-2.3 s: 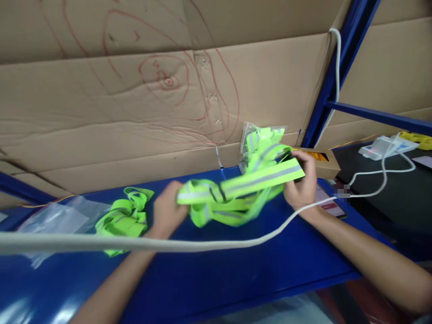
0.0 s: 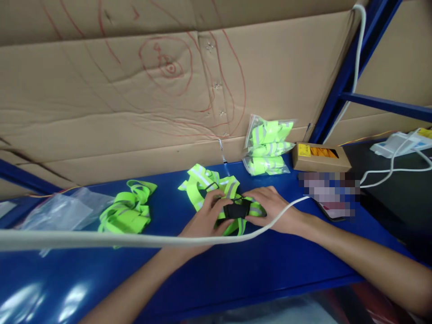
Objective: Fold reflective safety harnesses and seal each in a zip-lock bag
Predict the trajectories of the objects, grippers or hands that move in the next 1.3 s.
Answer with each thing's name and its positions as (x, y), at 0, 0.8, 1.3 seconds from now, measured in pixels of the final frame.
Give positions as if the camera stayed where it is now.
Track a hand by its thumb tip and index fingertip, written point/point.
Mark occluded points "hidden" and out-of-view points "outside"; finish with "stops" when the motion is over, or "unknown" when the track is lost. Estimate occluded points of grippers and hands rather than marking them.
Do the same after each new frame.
left hand: (228, 219)/(232, 204) (225, 220)/(229, 208) (213, 204)/(215, 190)
right hand: (247, 217)/(242, 196) (247, 219)/(239, 204) (271, 187)/(259, 185)

